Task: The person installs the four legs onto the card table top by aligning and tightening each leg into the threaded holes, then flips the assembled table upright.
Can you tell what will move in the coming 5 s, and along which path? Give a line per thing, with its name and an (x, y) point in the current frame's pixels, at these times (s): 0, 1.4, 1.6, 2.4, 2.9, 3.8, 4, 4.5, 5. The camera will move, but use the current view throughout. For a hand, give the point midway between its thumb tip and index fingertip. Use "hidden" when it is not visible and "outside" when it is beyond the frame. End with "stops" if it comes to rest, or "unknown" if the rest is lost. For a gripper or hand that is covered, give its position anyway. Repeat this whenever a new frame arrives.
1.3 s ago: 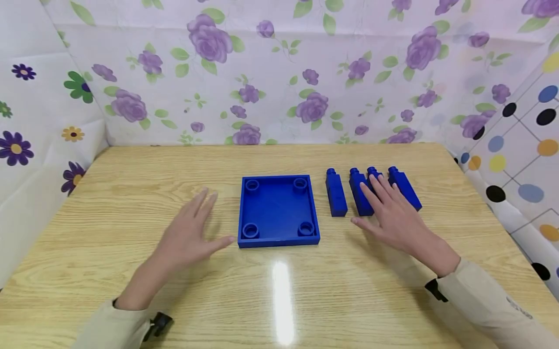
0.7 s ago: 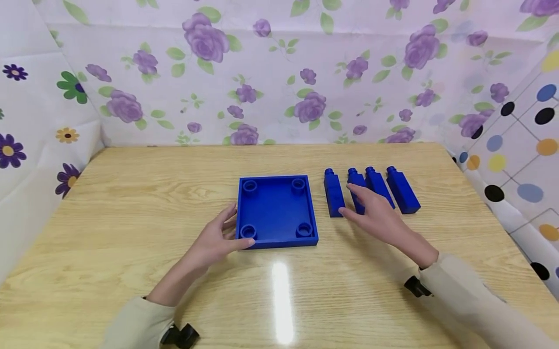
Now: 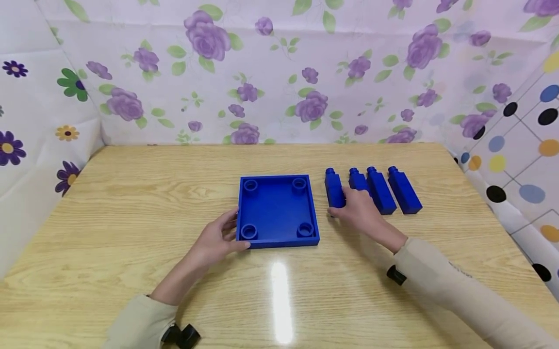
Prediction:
blue table leg: (335, 192) (314, 146) (308, 150) (276, 154) (252, 165) (248, 169) stops
right hand: (330, 200) (322, 149) (314, 144) (268, 137) (242, 147) (239, 154) (243, 153) (243, 153) (242, 158)

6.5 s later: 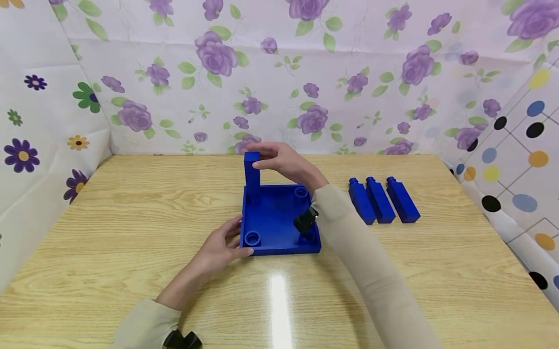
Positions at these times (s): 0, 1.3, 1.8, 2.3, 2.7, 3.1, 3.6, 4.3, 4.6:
right hand: (247, 157) (245, 165) (246, 168) (242, 168) (243, 162) (245, 164) stops

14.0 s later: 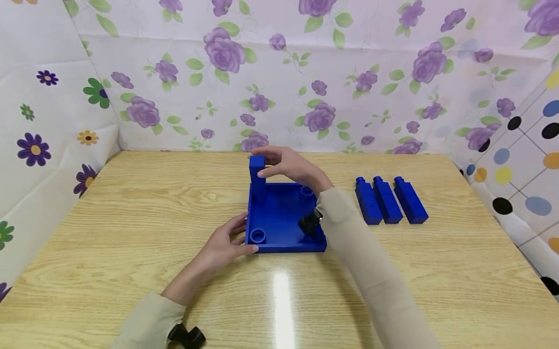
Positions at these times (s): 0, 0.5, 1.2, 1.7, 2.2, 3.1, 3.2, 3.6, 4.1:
right hand: (251, 163) (251, 164) (250, 165) (251, 167) (251, 167) (252, 168) (252, 167) (269, 169) (299, 181)

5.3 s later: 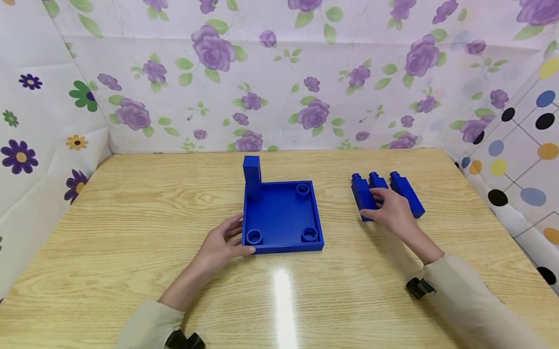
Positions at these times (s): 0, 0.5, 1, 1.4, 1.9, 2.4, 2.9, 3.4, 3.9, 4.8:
blue table leg: (363, 197) (352, 197) (349, 198) (348, 189) (342, 172) (328, 166) (308, 170) (306, 172) stops
right hand: (361, 200) (353, 204) (352, 207) (354, 192) (349, 163) (325, 149) (300, 153) (296, 157) (300, 160) (296, 162)

